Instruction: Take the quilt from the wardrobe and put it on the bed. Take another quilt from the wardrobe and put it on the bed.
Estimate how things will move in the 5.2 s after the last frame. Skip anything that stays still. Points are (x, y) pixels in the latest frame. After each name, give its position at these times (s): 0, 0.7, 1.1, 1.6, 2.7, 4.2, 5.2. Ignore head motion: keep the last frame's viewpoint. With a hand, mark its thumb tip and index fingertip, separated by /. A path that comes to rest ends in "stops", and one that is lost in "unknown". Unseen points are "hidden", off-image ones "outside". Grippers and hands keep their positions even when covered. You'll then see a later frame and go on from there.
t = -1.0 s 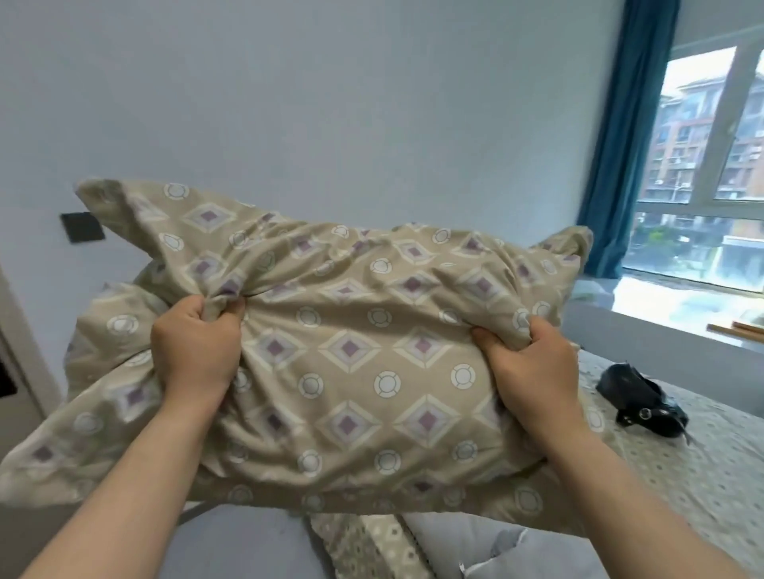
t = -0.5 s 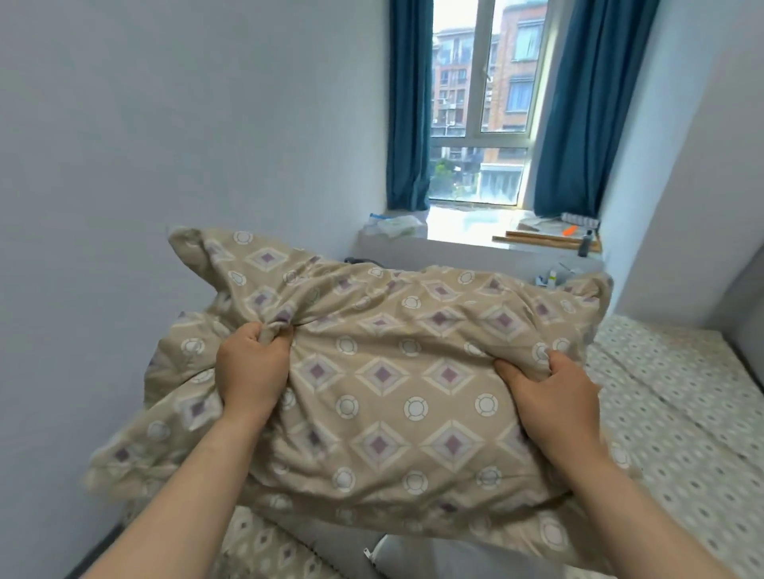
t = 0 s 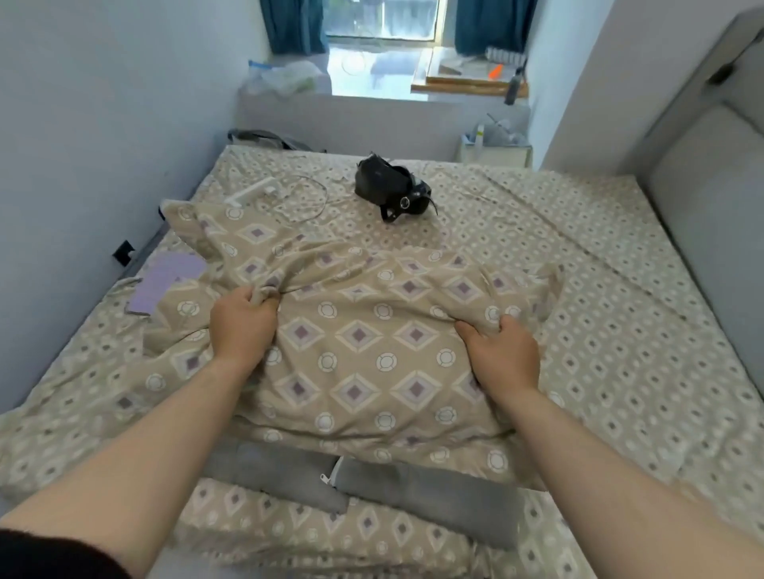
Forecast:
beige diamond-patterned quilt: (358, 346) (336, 406) (330, 406) (349, 425) stops
left hand: (270, 290)/(260, 314) (289, 369)/(278, 385) (293, 353)/(272, 342) (407, 309)/(417, 296) unknown
right hand: (460, 318)/(482, 337) (402, 396)/(419, 407) (400, 381)/(442, 370) (531, 371)/(576, 351) unknown

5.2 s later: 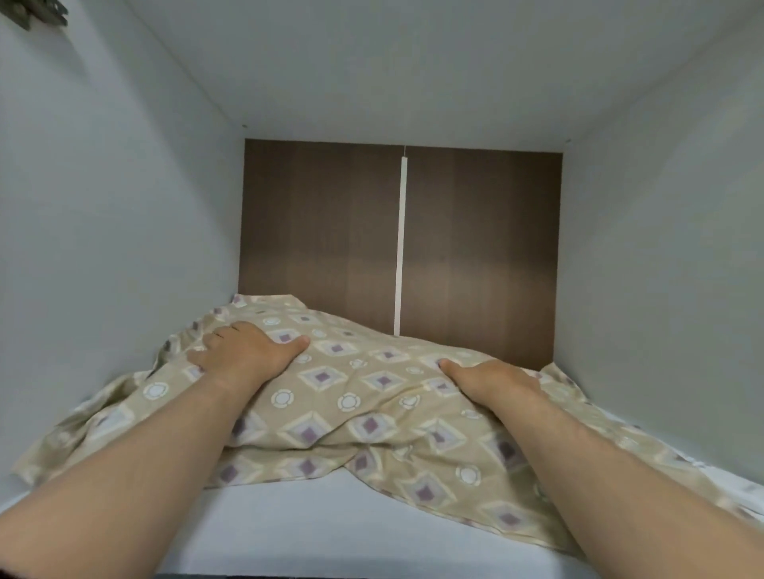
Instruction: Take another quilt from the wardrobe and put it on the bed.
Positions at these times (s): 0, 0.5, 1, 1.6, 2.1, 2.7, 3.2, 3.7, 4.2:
beige diamond-patterned quilt: (364, 406) (311, 383) hidden hidden hidden hidden hidden hidden hidden
left hand: (310, 335)/(242, 332) (300, 351)/(268, 360) (275, 242)/(234, 265) unknown
right hand: (438, 353)/(478, 379) (437, 371)/(471, 385) (504, 282)/(547, 297) unknown

